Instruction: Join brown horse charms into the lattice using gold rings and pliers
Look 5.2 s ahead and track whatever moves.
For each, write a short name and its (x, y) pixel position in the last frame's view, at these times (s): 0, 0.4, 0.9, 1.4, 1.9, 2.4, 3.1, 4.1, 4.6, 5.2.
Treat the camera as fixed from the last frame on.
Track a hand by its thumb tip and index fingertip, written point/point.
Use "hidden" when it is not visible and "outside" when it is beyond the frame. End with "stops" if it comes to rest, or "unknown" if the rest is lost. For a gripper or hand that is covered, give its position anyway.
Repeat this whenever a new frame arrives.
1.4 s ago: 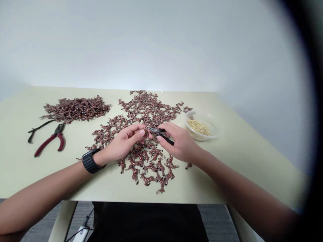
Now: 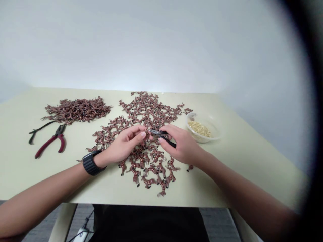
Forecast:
black-handled pliers: (161, 134) (160, 135) (161, 131) (160, 134) (160, 134) (160, 134) (162, 130) (161, 133) (161, 133) (158, 140)
left hand: (146, 134)/(149, 135) (145, 138)/(147, 132) (145, 133)/(150, 135) (145, 133)/(152, 133) (146, 133)/(152, 135) (146, 135)/(149, 134) (144, 131)/(148, 130) (146, 134)/(150, 135) (146, 134)/(151, 135) (139, 139)/(148, 133)
right hand: (161, 141)/(159, 137) (160, 140)/(160, 142) (160, 137)/(160, 134) (160, 140)/(157, 136) (159, 140)/(157, 137) (159, 140)/(158, 138) (160, 135)/(160, 135) (160, 139)/(159, 137) (160, 139)/(158, 138) (159, 138)/(160, 150)

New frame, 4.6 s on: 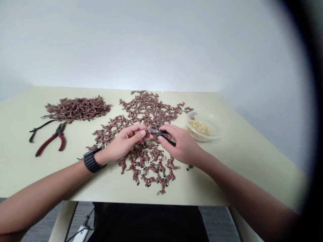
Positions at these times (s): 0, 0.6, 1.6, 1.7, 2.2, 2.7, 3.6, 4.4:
black-handled pliers: (160, 132) (158, 139) (160, 133) (159, 134) (161, 131) stops
brown horse charm: (146, 134) (146, 133) (145, 132) (144, 132) (145, 130) (145, 131) (145, 131) (144, 128)
left hand: (146, 132)/(151, 133) (139, 138)/(148, 132) (147, 136)/(149, 133) (145, 137)/(147, 130) (144, 134)/(146, 129) (145, 135)/(147, 131) (146, 136)/(147, 130) (142, 133)/(145, 125)
right hand: (160, 138)/(158, 137) (158, 137)/(159, 149) (160, 139)/(160, 140) (159, 138)/(160, 143) (160, 136)/(160, 138) (159, 139)/(159, 139) (160, 138)/(160, 140) (162, 132)/(161, 140)

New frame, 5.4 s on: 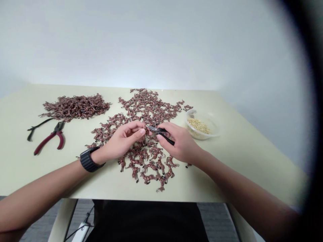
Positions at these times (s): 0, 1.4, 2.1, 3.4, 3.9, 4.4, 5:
left hand: (146, 131)/(149, 131) (145, 132)/(145, 133) (144, 133)/(146, 138) (144, 136)/(146, 119) (145, 132)/(146, 121) (145, 134)/(149, 126) (146, 134)/(148, 126)

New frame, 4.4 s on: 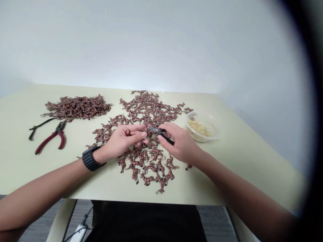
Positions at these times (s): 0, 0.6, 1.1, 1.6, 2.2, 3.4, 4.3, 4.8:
left hand: (146, 135)/(149, 127) (146, 135)/(149, 127) (147, 138)/(151, 127) (147, 136)/(148, 124) (147, 136)/(149, 126) (147, 137)/(148, 125) (139, 139)/(152, 128) (148, 136)/(149, 127)
right hand: (160, 138)/(158, 133) (161, 138)/(159, 133) (160, 138)/(161, 139) (162, 135)/(161, 133) (161, 138)/(160, 132) (160, 137)/(159, 133) (160, 136)/(161, 147) (161, 138)/(159, 134)

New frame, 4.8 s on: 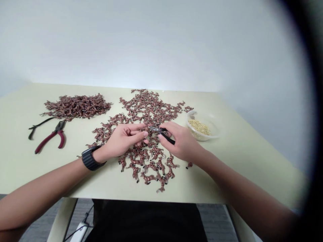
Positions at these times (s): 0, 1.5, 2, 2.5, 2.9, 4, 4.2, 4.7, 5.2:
brown horse charm: hidden hidden hidden hidden hidden (144, 132) (148, 133) (149, 135) (153, 141)
small gold ring: hidden hidden hidden hidden hidden (177, 117) (166, 125) (161, 129) (157, 133)
left hand: (148, 135)/(149, 126) (88, 99)/(87, 96) (123, 118)/(125, 115) (140, 134)/(143, 127) (138, 133)/(141, 130) (141, 129)/(142, 128) (146, 130)/(149, 132) (148, 134)/(149, 135) (153, 144)/(154, 140)
right hand: (161, 137)/(159, 133) (161, 133)/(160, 127) (158, 135)/(160, 126) (192, 122)/(195, 125) (191, 122)/(193, 125) (176, 115)/(176, 120) (168, 123)/(166, 129) (163, 128)/(163, 133) (160, 133)/(159, 136)

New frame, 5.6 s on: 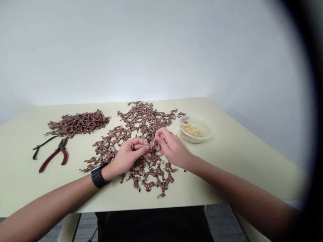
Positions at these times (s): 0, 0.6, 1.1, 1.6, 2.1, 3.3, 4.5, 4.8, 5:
left hand: (150, 147)/(151, 147) (148, 145)/(148, 152) (151, 147)/(150, 153) (151, 147)/(149, 153) (151, 148)/(149, 155) (148, 146)/(150, 148) stops
right hand: (157, 138)/(157, 141) (156, 138)/(156, 142) (155, 140)/(154, 142) (154, 139)/(154, 141) (153, 141)/(152, 143) (150, 142)/(151, 144) (150, 145)/(153, 146) stops

